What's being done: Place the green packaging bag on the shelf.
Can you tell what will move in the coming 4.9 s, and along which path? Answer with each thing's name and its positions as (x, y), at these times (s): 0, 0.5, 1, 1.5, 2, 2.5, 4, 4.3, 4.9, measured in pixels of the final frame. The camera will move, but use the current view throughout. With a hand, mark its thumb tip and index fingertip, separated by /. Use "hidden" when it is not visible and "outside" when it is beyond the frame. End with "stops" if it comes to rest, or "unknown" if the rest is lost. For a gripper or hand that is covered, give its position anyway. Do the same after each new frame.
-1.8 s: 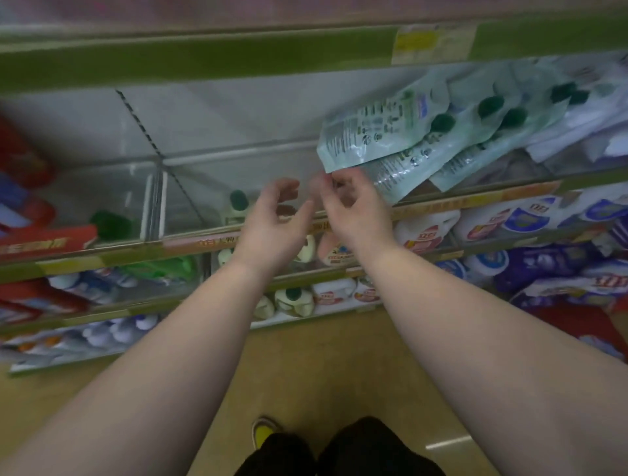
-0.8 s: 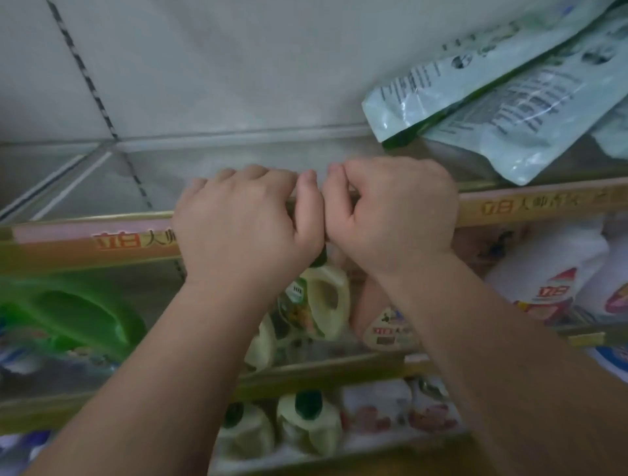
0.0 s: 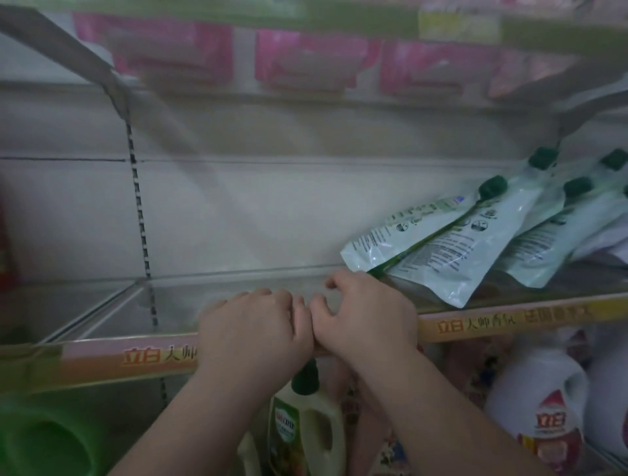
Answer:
green spouted detergent pouch: (417, 230) (417, 230) (418, 223) (402, 221) (369, 201) (341, 211) (330, 212) (330, 211) (324, 210)
left hand: (299, 298)/(278, 327) (337, 279)/(331, 242) (365, 274)/(376, 208) (373, 263)/(363, 242) (353, 256)/(330, 229) (321, 217)/(316, 225) (295, 215)/(294, 222) (288, 216)/(292, 222) (279, 228)/(281, 222)
right hand: (316, 286)/(329, 281) (350, 279)/(379, 243) (366, 280)/(384, 235) (363, 257)/(389, 219) (338, 233)/(346, 215) (369, 197)/(377, 192) (368, 222)/(371, 216) (367, 220)/(364, 218) (376, 223)/(366, 217)

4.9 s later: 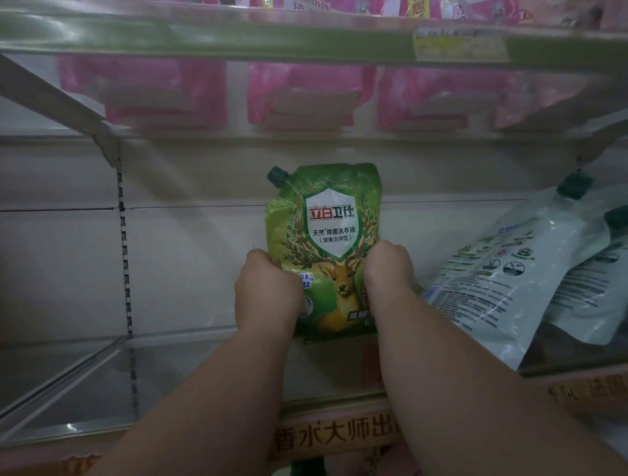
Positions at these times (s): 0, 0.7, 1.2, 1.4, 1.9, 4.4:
green spouted detergent pouch: (327, 251) (325, 252) (323, 253) (323, 252) (320, 253) (293, 254)
left hand: (274, 274)/(275, 268) (271, 272)/(268, 266) (273, 276)/(271, 269) (275, 277)/(273, 266) (266, 259)/(275, 262) (243, 258)/(242, 253)
right hand: (385, 264)/(374, 258) (386, 250)/(382, 251) (373, 249)/(376, 250) (368, 244)/(372, 247) (369, 240)/(373, 244) (338, 245)/(342, 246)

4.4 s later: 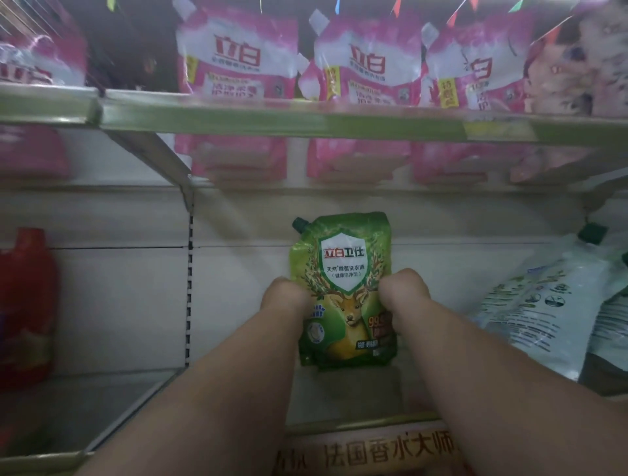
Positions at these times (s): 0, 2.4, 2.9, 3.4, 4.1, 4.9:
green spouted detergent pouch: (343, 291) (255, 292) (241, 293) stops
green spouted detergent pouch: (545, 304) (545, 304) (545, 304) (545, 304) (539, 300) (464, 296)
left hand: (299, 294)/(295, 289) (192, 307)/(188, 311) (302, 302)/(288, 291) (490, 289)/(437, 288) outside/(561, 270) (542, 322)/(499, 297)
right hand: (387, 282)/(388, 284) (285, 290)/(292, 289) (381, 284)/(399, 283) (491, 268)/(494, 255) (599, 301)/(615, 278) (531, 293)/(522, 269)

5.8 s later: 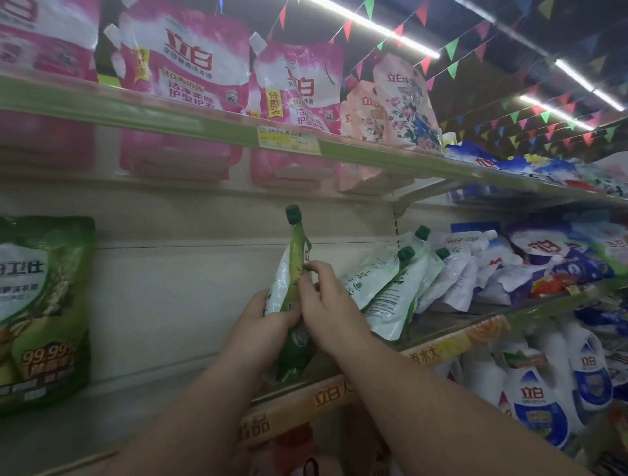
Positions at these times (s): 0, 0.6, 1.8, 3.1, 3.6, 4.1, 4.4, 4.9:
green spouted detergent pouch: (292, 294) (296, 299) (300, 288) (262, 295) (264, 294) (258, 291) (257, 288) (247, 284)
left hand: (303, 308)/(293, 295) (298, 309)/(289, 293) (279, 311)/(269, 306) (269, 322)/(252, 310) (259, 312)/(216, 293) (228, 282)/(215, 298) (192, 273)/(196, 301) (178, 273)/(187, 298)
right hand: (301, 275)/(301, 265) (314, 262)/(303, 281) (304, 270)/(295, 274) (267, 267)/(283, 280) (270, 265)/(268, 291) (277, 256)/(274, 283) (287, 263)/(283, 278) (280, 262)/(286, 283)

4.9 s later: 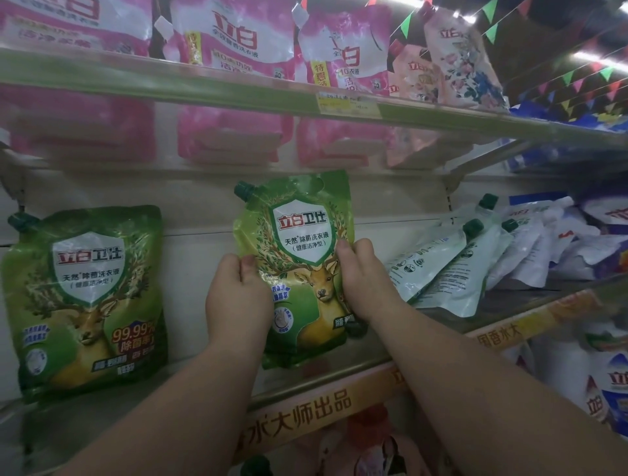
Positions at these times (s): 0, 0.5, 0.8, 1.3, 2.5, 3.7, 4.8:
green spouted detergent pouch: (299, 267) (300, 270) (280, 275) (275, 272) (278, 274) (236, 272) (56, 293)
left hand: (244, 251)/(254, 275) (236, 253)/(249, 275) (215, 262)/(230, 281) (206, 262)/(224, 279) (202, 249)/(222, 270) (157, 244)/(172, 249) outside
right hand: (340, 238)/(345, 261) (344, 237)/(338, 269) (343, 255)/(338, 314) (330, 253)/(322, 295) (322, 256)/(316, 269) (297, 264)/(308, 274) (171, 275)/(184, 288)

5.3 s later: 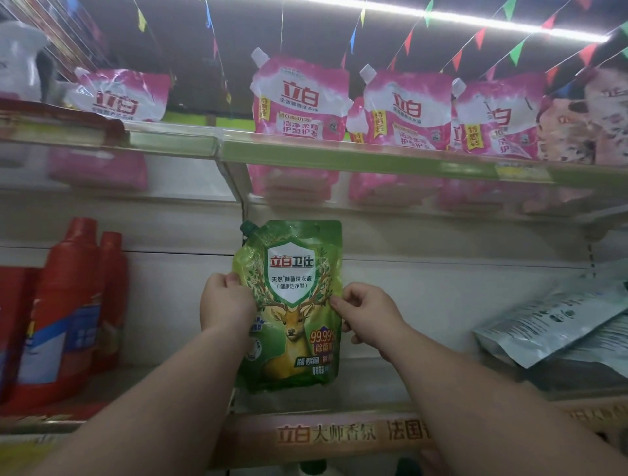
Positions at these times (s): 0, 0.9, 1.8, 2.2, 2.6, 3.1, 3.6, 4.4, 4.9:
green spouted detergent pouch: (289, 304) (291, 304) (289, 300) (290, 299) (289, 298) (277, 297) stops
left hand: (226, 273)/(236, 288) (223, 278)/(243, 300) (219, 282)/(245, 313) (213, 277)/(208, 305) (265, 265)/(238, 258) (392, 306)/(386, 267) (468, 326)/(443, 279) (586, 355)/(537, 293) (596, 347)/(557, 295)
right hand: (333, 297)/(342, 310) (329, 300)/(331, 316) (331, 300)/(327, 309) (332, 301)/(330, 314) (339, 289)/(343, 308) (385, 295)/(390, 307) (476, 302)/(477, 293) (555, 319)/(558, 311) (569, 325)/(576, 318)

